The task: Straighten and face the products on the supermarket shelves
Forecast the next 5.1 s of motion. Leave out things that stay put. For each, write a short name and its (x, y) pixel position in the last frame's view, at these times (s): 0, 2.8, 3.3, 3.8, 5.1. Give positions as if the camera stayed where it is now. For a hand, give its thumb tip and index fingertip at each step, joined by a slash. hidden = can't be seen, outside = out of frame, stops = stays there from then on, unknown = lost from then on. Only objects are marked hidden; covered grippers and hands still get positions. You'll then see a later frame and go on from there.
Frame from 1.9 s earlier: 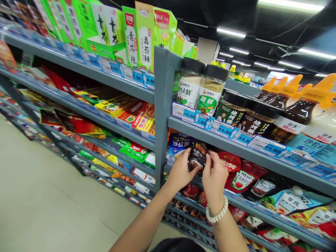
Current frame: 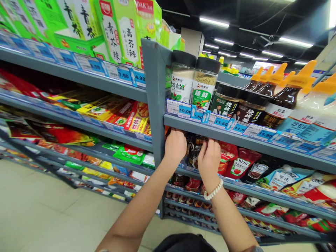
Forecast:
right hand: (206, 143)/(204, 139) (331, 243)/(328, 231) (301, 218)/(308, 215) (307, 220)/(313, 216) (284, 204)/(277, 204)

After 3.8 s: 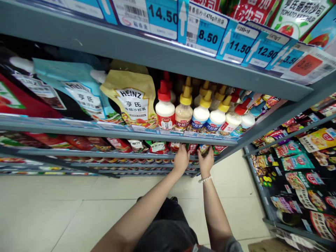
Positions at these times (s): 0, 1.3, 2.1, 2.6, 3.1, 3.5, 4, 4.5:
dark sauce pouch with white label: (136, 145) (136, 145) (130, 143) (130, 143) (126, 144) stops
left hand: (190, 150)/(186, 146) (157, 149)/(156, 142) unknown
right hand: (199, 150)/(210, 146) (163, 139)/(167, 141) (113, 150)/(117, 141) (111, 139)/(119, 139) (78, 156)/(83, 147) (56, 136)/(70, 135) (76, 132)/(82, 134) (69, 133)/(80, 136)

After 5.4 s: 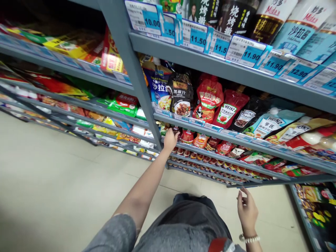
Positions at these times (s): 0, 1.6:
left hand: (180, 132)/(175, 130) (173, 124)/(168, 120)
right hand: (240, 194)/(242, 188) (239, 203)/(237, 198)

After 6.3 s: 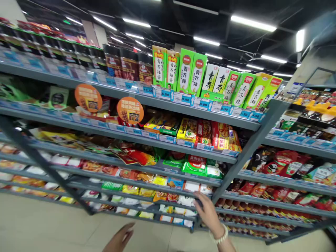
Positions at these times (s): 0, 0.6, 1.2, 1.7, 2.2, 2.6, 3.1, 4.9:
green packet with red logo: (195, 166) (195, 166) (195, 166) (195, 166) (194, 164) (186, 162) (186, 162) (191, 165)
right hand: (196, 201)/(192, 195) (190, 158)/(187, 145) (214, 181)/(213, 175) (199, 166)/(204, 164) (196, 165)/(205, 162) (150, 153)/(159, 152) (173, 153)/(176, 156) (193, 163)/(200, 163)

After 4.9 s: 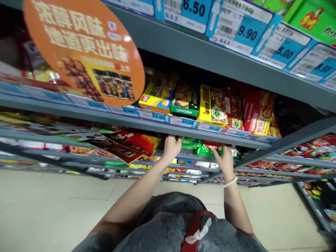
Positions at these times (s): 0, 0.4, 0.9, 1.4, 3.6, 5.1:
green packet with red logo: (209, 149) (209, 149) (208, 149) (208, 148) (223, 152) (223, 152)
green seasoning packet: (187, 143) (186, 145) (186, 146) (188, 145) (198, 147) (198, 147)
left hand: (181, 135)/(181, 135) (181, 136)/(181, 129) (191, 129)/(186, 122) (182, 136)/(180, 132) (163, 154)/(165, 146) (81, 178)/(77, 166)
right hand: (214, 148)/(219, 146) (212, 150)/(216, 145) (211, 151)/(216, 146) (211, 151)/(216, 146) (168, 137)/(175, 136) (131, 133)/(138, 131)

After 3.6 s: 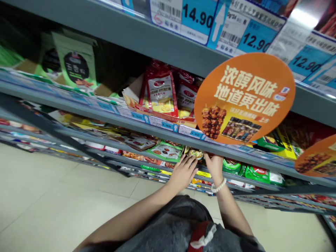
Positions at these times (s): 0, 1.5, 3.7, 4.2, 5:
yellow and black seasoning packet: (97, 130) (97, 130) (105, 129) (110, 132) (106, 131)
left hand: (197, 168)/(198, 160) (128, 184)/(129, 172) unknown
right hand: (202, 152)/(206, 150) (169, 143)/(173, 142) (118, 132)/(123, 135) (117, 129)/(123, 127) (105, 138)/(111, 140)

